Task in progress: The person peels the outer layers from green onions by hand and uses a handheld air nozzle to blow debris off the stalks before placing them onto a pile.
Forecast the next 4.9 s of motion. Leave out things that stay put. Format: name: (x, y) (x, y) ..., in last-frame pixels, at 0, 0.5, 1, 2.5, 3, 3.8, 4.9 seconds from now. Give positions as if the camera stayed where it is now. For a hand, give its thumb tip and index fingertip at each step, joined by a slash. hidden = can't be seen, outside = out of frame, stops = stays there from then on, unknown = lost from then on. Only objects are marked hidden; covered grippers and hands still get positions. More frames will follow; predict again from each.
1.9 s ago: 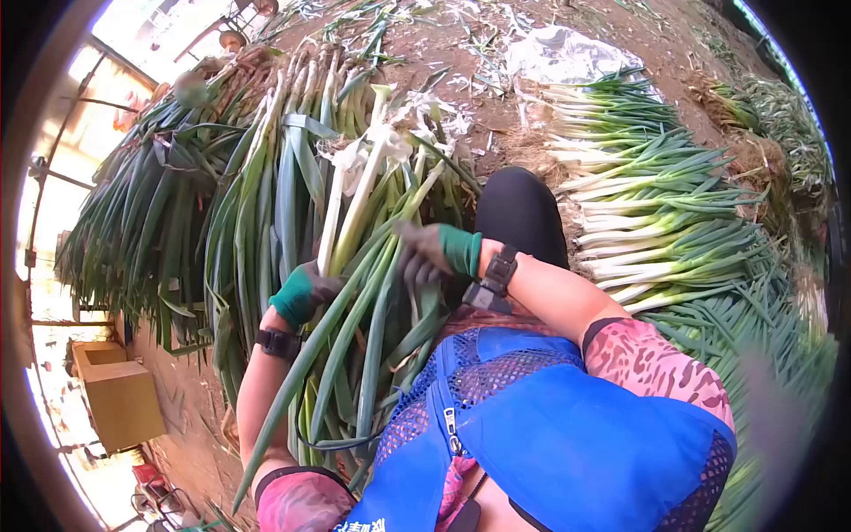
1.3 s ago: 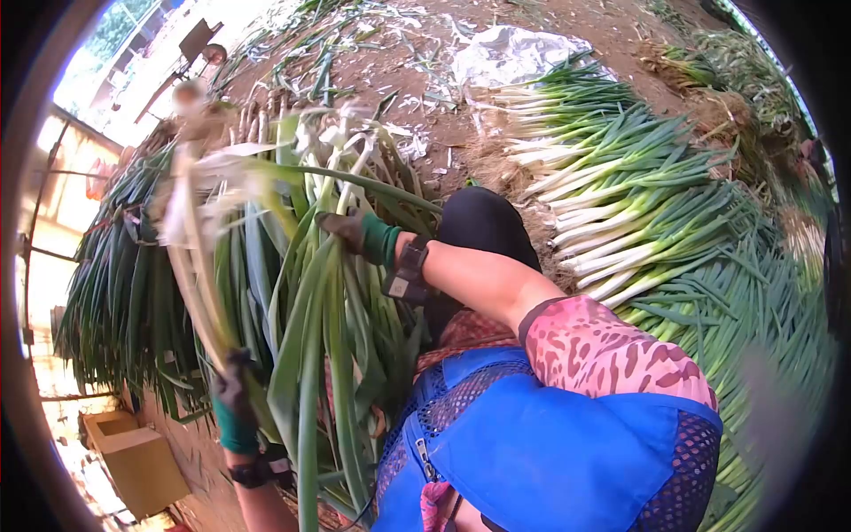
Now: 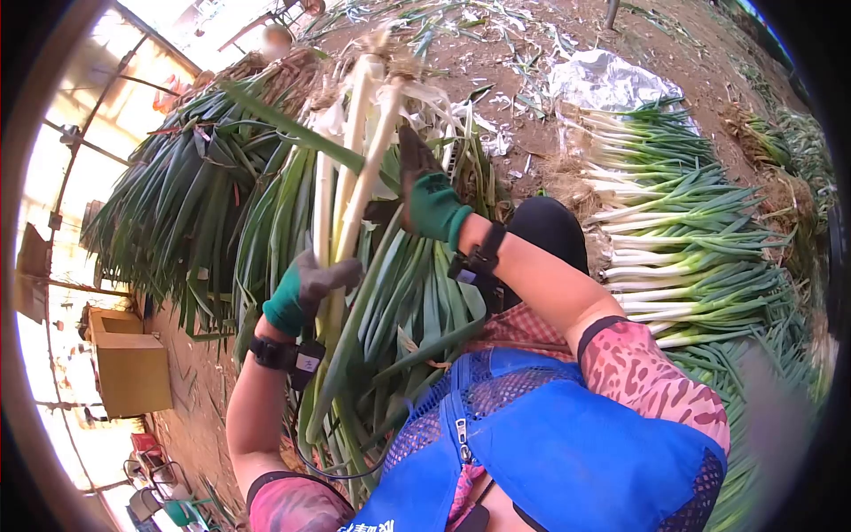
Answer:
bunch of three green onions: (334, 253) (307, 295) (341, 310) (326, 325) (352, 319) (295, 283) (617, 104)
strip of peeled onion skins and leaves: (319, 144) (468, 131) (487, 150) (465, 138) (421, 151) (601, 222) hidden
left hand: (347, 271)/(356, 269) (326, 320)/(325, 313) (363, 348)/(366, 328) (355, 347)/(349, 343) (376, 343)/(371, 332) (318, 299)/(318, 295) (404, 270)/(386, 183)
right hand: (383, 209)/(383, 155) (529, 109)/(529, 110) (444, 149)/(438, 127) (477, 97)/(462, 100) (404, 114)/(389, 103) (605, 226)/(611, 222) (762, 100)/(758, 63)

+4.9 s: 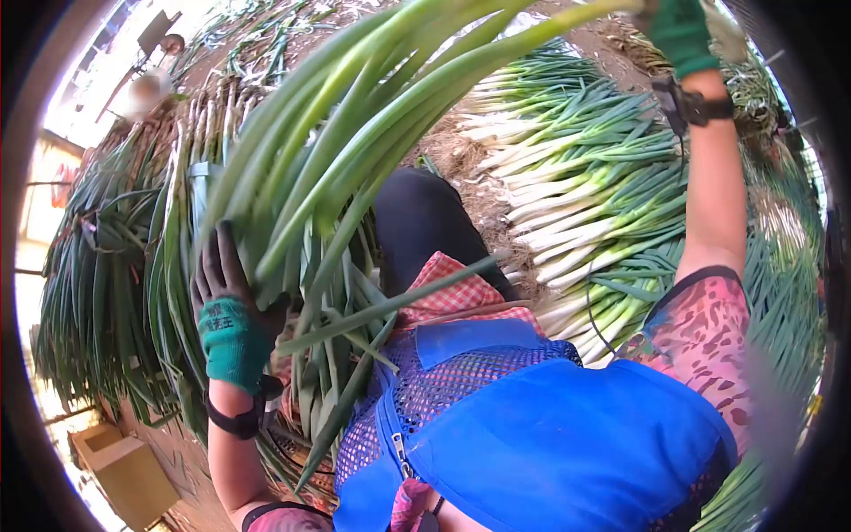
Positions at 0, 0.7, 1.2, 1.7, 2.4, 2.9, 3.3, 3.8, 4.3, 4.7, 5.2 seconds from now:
bunch of three green onions: (445, 47) (604, 203) (597, 190) (573, 171) hidden hidden hidden hidden hidden hidden hidden
bunch of four green onions: hidden (322, 210) (313, 215) (310, 227) (267, 260) (251, 283) (254, 279) (225, 270) (209, 284) (214, 292) (218, 292)
single thin green onion: hidden hidden hidden hidden hidden hidden hidden hidden (344, 281) (336, 260) (475, 15)
left hand: (276, 298)/(223, 225) (298, 290)/(273, 245) (311, 259)/(323, 242) (335, 257)/(310, 246) (273, 299)/(277, 282) (236, 320)/(238, 306) (243, 285)/(246, 280) (232, 264)/(238, 253) (221, 283)/(232, 285) (220, 282)/(231, 284) (224, 291)/(233, 286)
right hand: outside (572, 213)/(575, 208) (576, 181)/(587, 197) (544, 178)/(553, 184) (338, 161)/(323, 153) (256, 244)/(251, 233) (274, 230)/(277, 238) (228, 303)/(231, 275) (314, 241)/(327, 236) (320, 203)/(318, 215) outside

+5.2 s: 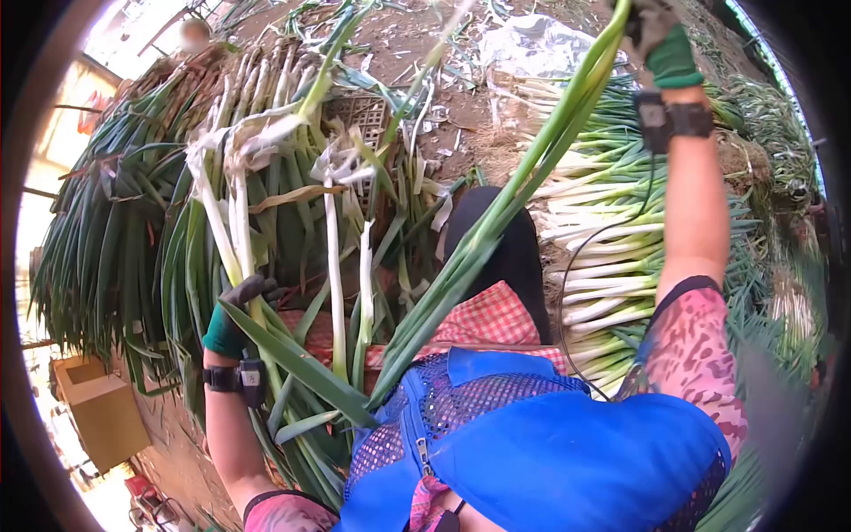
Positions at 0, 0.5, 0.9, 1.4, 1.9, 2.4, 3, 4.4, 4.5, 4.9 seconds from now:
bunch of four green onions: (246, 282) (258, 262) (277, 257) (277, 257) (277, 257) (277, 257) (277, 257) (277, 253) (272, 252) (251, 278)
single thin green onion: (598, 60) (486, 41) (306, 154) (337, 242) (346, 193) (596, 41) (582, 103) hidden hidden hidden
left hand: (253, 283)/(263, 277) (277, 271)/(280, 271) (318, 213)/(323, 173) (340, 298)/(354, 284) (365, 228)/(378, 203) (310, 235)/(308, 214) (273, 286)/(267, 276) (291, 277)/(303, 257) (286, 267)/(298, 252) (258, 285)/(271, 273)
right hand: outside (513, 2)/outside (341, 35)/(285, 48) outside (471, 91)/(398, 100) outside (514, 114)/(523, 97) (293, 213)/(297, 211) (289, 207)/(292, 212) (294, 173)/(300, 161)

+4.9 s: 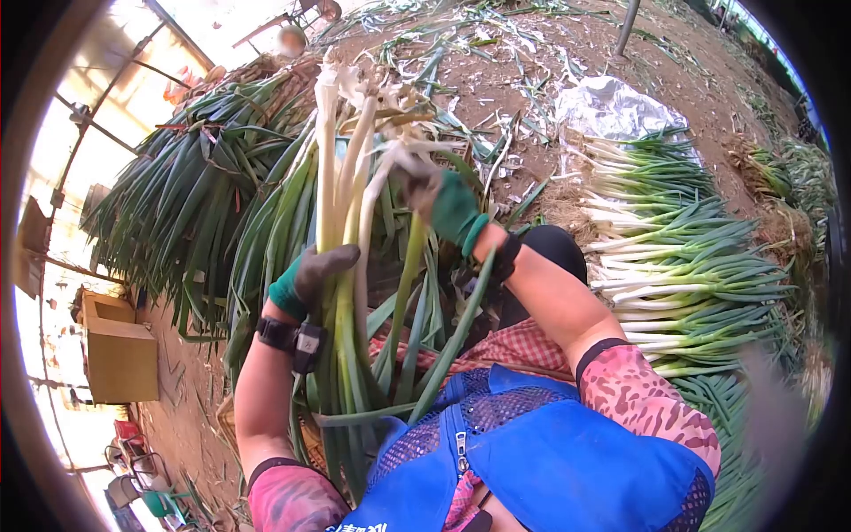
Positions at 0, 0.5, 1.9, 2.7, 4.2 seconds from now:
bunch of four green onions: (339, 253) (335, 321) (346, 353) (379, 336) (317, 326)
strip of peeled onion skins and leaves: hidden (416, 157) (458, 159) (387, 192) (636, 255)
left hand: (350, 254)/(359, 252) (347, 354)/(359, 341) (357, 385)/(366, 369) (395, 360)/(394, 346) (330, 343)/(339, 336)
right hand: (400, 175)/(404, 169) (428, 151)/(431, 147) (478, 161)/(476, 160) (396, 186)/(390, 180) (672, 254)/(678, 253)

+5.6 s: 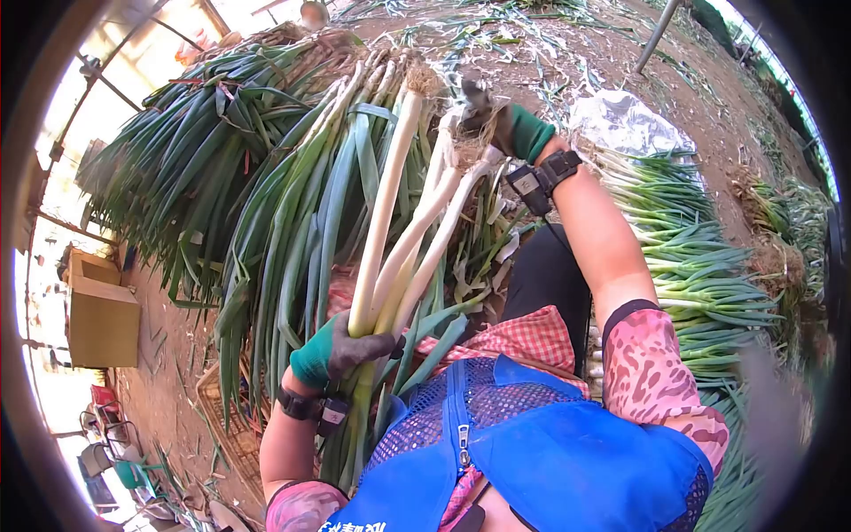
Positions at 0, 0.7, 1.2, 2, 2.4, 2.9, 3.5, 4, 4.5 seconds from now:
bunch of four green onions: (376, 313) (352, 306) (357, 307) (292, 289) (176, 294) (61, 287) (130, 295) (132, 231) (484, 386)
left hand: (392, 343)/(396, 333) (368, 334)/(375, 322) (376, 325)/(381, 314) (283, 217)/(320, 205) (70, 185)/(93, 160) unknown
right hand: (474, 121)/(464, 106) (486, 135)/(472, 149) (473, 126)/(477, 118) (233, 65)/(228, 114) (321, 371)/(289, 364) (366, 201)/(355, 168) (224, 408)/(193, 349) (347, 403)/(304, 354) (547, 196)/(485, 156)

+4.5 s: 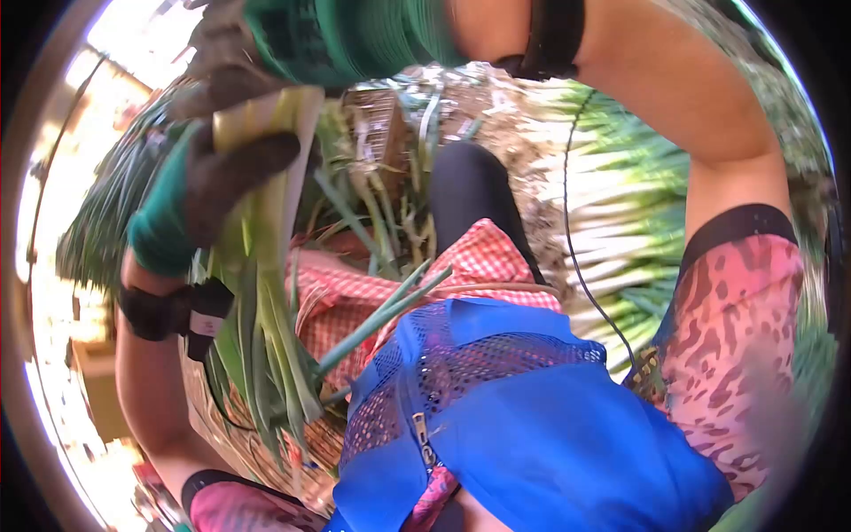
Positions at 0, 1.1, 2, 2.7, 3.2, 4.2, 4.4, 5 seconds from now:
bunch of four green onions: (259, 219) (670, 286) (655, 257) hidden hidden hidden hidden hidden
handful of loose onion leaves: hidden (396, 216) (396, 216) (396, 216) (409, 206) (355, 168) (327, 193) (276, 168)
left hand: (260, 175)/(286, 149) (252, 127)/(273, 111) (268, 155)/(301, 88) (365, 187)/(357, 192) (388, 208)/(362, 214) (364, 184)/(380, 188) (347, 174)/(366, 179) (263, 156)/(282, 138)
right hand: (276, 76)/(199, 78) (650, 276)/(656, 287) (640, 244)/(647, 248) (414, 173)/(418, 174) (408, 211)/(446, 205) (383, 217)/(381, 219) (360, 237)/(356, 234) (384, 225)/(379, 204)

